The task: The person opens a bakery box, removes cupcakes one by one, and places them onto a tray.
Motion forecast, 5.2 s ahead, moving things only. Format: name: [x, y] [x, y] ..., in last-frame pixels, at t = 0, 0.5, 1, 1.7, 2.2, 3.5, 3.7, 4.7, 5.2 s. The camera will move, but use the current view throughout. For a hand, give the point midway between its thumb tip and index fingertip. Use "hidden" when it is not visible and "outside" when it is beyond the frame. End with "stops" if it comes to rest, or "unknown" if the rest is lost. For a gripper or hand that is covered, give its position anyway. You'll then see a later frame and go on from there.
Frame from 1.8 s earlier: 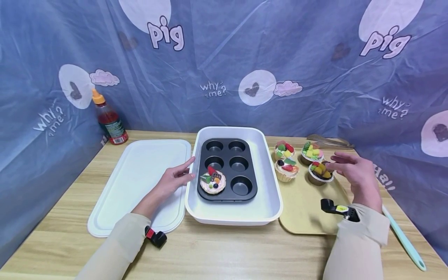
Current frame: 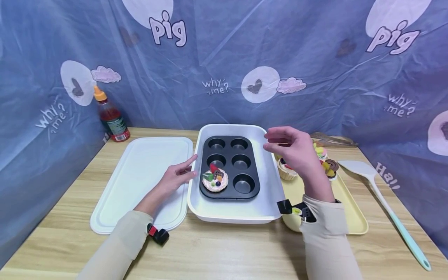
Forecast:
pink-frosted cupcake with fruit toppings: [215, 179] [215, 179] [215, 179] [215, 179] [214, 178] [213, 178] [213, 178] [212, 176] [214, 169]
right hand: [271, 139] [251, 147] [237, 155] [222, 166] [214, 172] [212, 176] [212, 176] [210, 176] [213, 166]

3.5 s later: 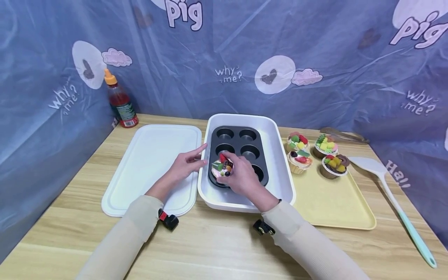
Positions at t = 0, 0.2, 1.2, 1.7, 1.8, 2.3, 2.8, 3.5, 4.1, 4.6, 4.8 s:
pink-frosted cupcake with fruit toppings: [223, 169] [223, 169] [221, 167] [224, 160] [226, 159] [233, 155] [252, 158] [299, 175] [317, 186] [312, 187] [311, 187]
right hand: [223, 167] [223, 167] [221, 167] [224, 157] [225, 155] [233, 149] [253, 153] [303, 167] [321, 180] [317, 183] [316, 183]

